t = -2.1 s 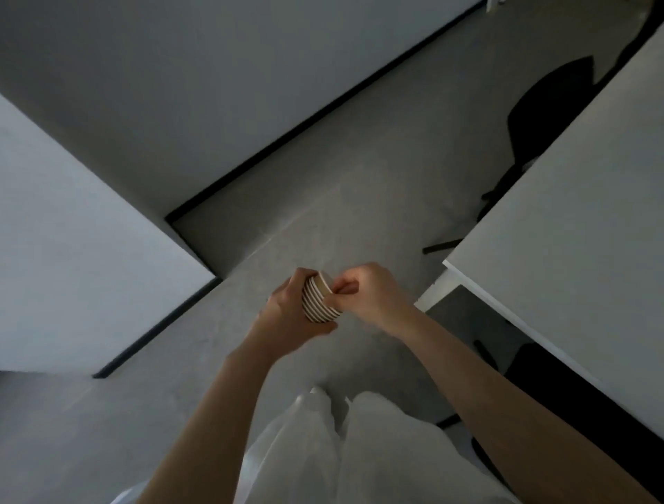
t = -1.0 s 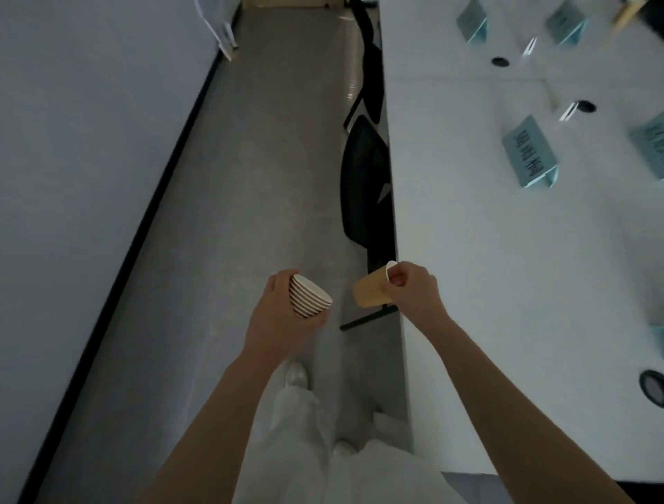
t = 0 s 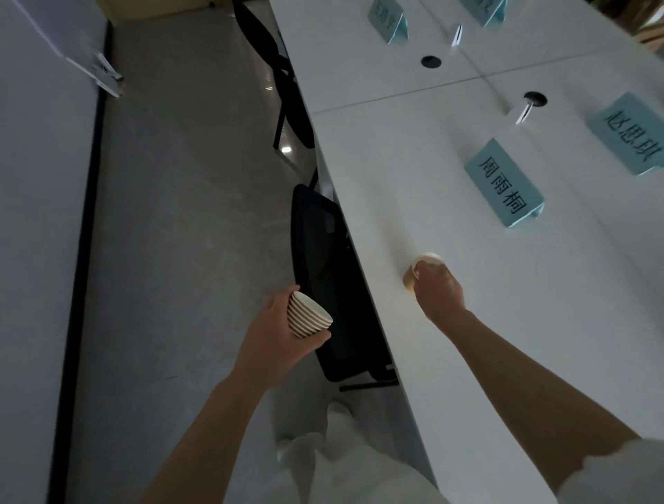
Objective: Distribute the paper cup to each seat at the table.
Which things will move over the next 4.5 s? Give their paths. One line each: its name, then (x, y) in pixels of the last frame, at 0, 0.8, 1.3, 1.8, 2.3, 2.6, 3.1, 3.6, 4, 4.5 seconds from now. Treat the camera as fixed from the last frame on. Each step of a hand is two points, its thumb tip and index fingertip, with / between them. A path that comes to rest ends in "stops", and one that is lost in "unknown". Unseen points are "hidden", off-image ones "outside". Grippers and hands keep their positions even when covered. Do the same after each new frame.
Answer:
stack of paper cups: (305, 316) (256, 249) (233, 190) (237, 125) (235, 86) (234, 64) (242, 43) (243, 9) outside outside
brown paper cup: hidden hidden (164, 82) outside outside outside outside hidden hidden hidden
left hand: (329, 331)/(299, 287) (241, 224)/(233, 192) (201, 149)/(200, 128) (223, 63)/(217, 54) (220, 16)/(214, 10) outside outside outside outside outside
right hand: (422, 279)/(419, 272) (234, 207)/(230, 205) (197, 128)/(203, 131) (258, 36)/(260, 35) (295, 23)/(300, 26) (292, 21)/(303, 25) outside outside outside outside

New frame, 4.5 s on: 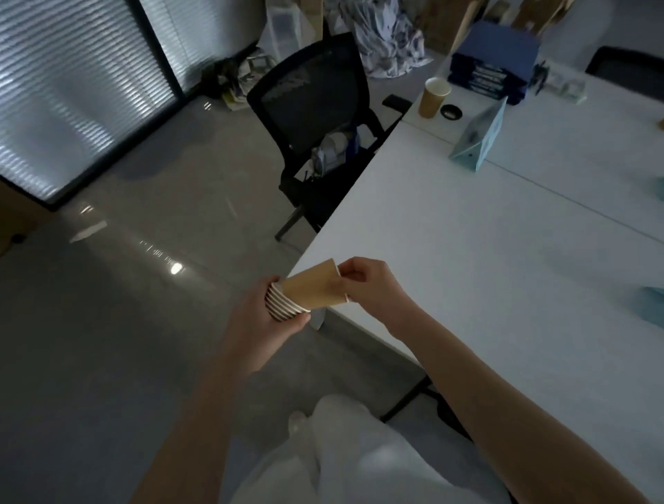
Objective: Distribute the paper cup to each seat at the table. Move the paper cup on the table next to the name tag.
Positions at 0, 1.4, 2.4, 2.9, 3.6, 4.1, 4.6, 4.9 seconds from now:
stack of paper cups: (282, 302) (331, 188) (341, 177) (337, 182) stops
brown paper cup: (434, 98) (434, 98) (434, 98) (435, 98) (471, 158) (468, 167) stops
left hand: (308, 316)/(286, 280) (358, 137)/(348, 131) (379, 136)/(383, 125) (403, 170)/(415, 154) (404, 206)/(407, 183) (406, 205)/(410, 180) (397, 219)/(406, 209) (427, 297)/(440, 292)
right hand: (335, 281)/(331, 277) (386, 147)/(382, 142) (425, 91)/(451, 95) (422, 94)/(448, 93) (456, 153)/(486, 153) (459, 182)/(485, 182) (464, 278)/(483, 281) (503, 377)/(521, 376)

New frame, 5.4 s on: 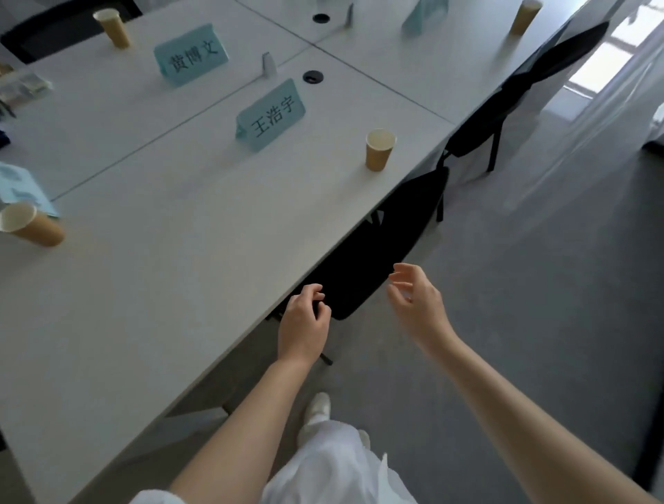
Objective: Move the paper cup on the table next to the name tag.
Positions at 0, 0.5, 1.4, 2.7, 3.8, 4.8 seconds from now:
brown paper cup: (380, 151) (380, 151) (384, 140) (310, 68) (325, 67) hidden
left hand: (321, 302)/(322, 288) (357, 220)/(354, 210) (376, 181)/(345, 172) (341, 162)/(316, 159) (355, 163)/(337, 162) (531, 68)/(524, 63)
right hand: (394, 284)/(395, 265) (412, 180)/(415, 164) (395, 158)/(376, 133) (308, 85)/(308, 68) (407, 99)/(404, 96) (578, 34)/(572, 26)

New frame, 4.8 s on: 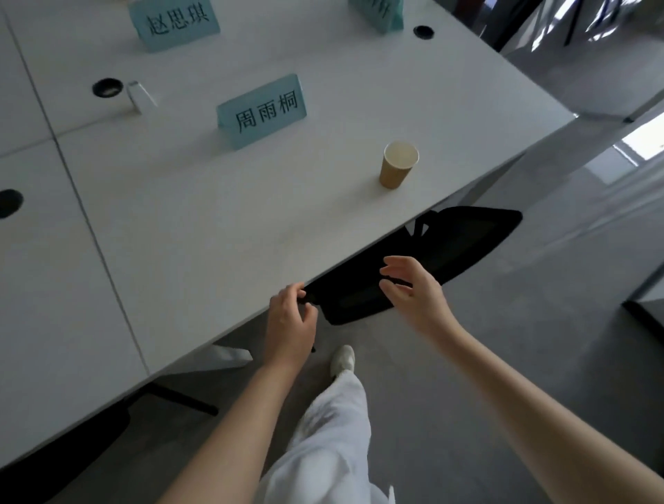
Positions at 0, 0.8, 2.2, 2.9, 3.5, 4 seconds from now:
brown paper cup: (397, 165) (397, 165) (313, 87) stops
left hand: (306, 304)/(304, 286) (366, 217)/(340, 197) (328, 170)/(301, 165) (329, 171)/(304, 167) (491, 155)/(475, 145) (590, 105)/(575, 95)
right hand: (382, 282)/(383, 260) (412, 175)/(414, 135) (314, 92)/(315, 67) (379, 104)/(376, 85) (557, 119)/(546, 109) (643, 86)/(635, 78)

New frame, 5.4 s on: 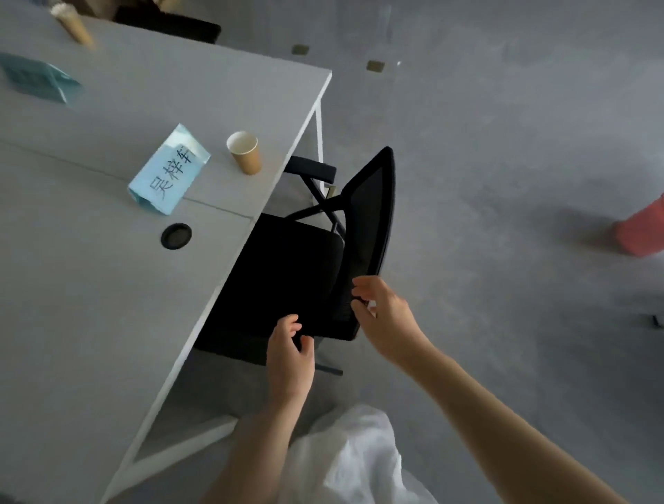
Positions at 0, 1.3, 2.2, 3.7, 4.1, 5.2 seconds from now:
brown paper cup: (245, 153) (248, 154) (206, 125) (203, 134) stops
left hand: (303, 334)/(297, 316) (253, 198)/(223, 196) (259, 186)/(221, 192) (359, 114)/(345, 112) (376, 80)/(368, 83) (274, 12)/(268, 17)
right hand: (356, 298)/(354, 279) (254, 167)/(251, 140) (210, 135)/(210, 118) (387, 93)/(379, 92) (403, 41)/(396, 45) outside

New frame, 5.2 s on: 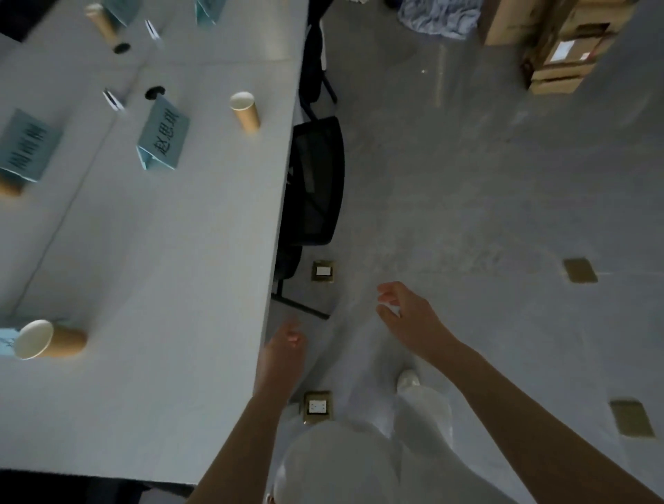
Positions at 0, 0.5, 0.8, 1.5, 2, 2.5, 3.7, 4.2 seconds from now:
brown paper cup: (246, 111) (246, 111) (246, 111) (246, 111) (246, 111) (219, 94) (175, 94) (175, 94)
left hand: (298, 335)/(301, 324) (342, 253)/(339, 245) (309, 194)/(301, 187) (269, 145)/(247, 143) (275, 149)/(255, 151) (238, 143)/(220, 149) (241, 143)/(220, 151) (268, 114)/(246, 115)
right hand: (379, 304)/(377, 289) (404, 198)/(399, 189) (354, 141)/(349, 135) (269, 97)/(265, 86) (259, 114)/(240, 101) (227, 100)/(213, 89) (220, 102)/(210, 88) (303, 61)/(298, 61)

